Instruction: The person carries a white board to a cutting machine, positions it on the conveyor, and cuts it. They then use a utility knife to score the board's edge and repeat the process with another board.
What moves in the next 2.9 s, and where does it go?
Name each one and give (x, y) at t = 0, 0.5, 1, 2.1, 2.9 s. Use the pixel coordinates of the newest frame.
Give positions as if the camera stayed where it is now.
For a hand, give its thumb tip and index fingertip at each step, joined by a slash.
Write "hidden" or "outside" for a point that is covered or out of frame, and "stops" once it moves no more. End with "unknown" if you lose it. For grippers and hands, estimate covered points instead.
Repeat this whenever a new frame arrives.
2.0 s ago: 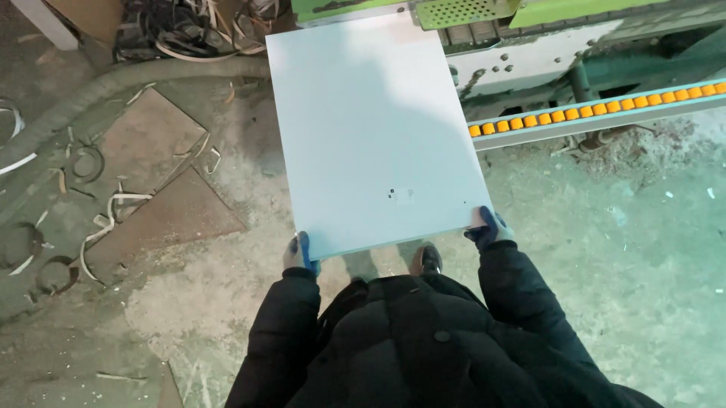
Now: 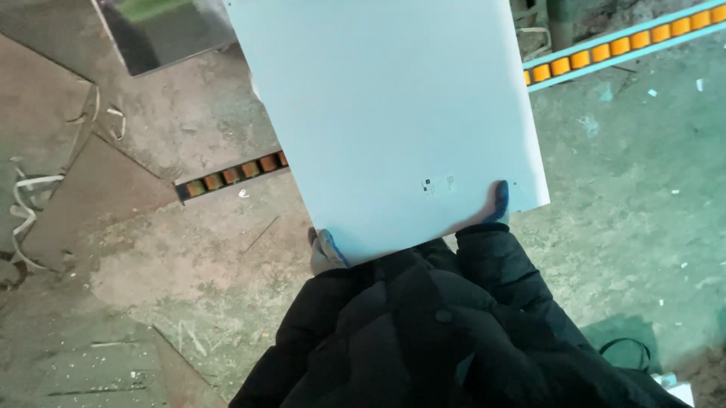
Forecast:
white board with small label: (383, 104) (462, 82) (547, 56) stops
left hand: (312, 233)/(310, 232) (394, 224)/(394, 196) (426, 191)/(421, 193) (544, 71)/(539, 26) (615, 49)/outside
right hand: (471, 171)/(482, 165) (596, 151)/(562, 133) (540, 187)/(515, 195) (604, 181)/(593, 172) (662, 183)/(644, 175)

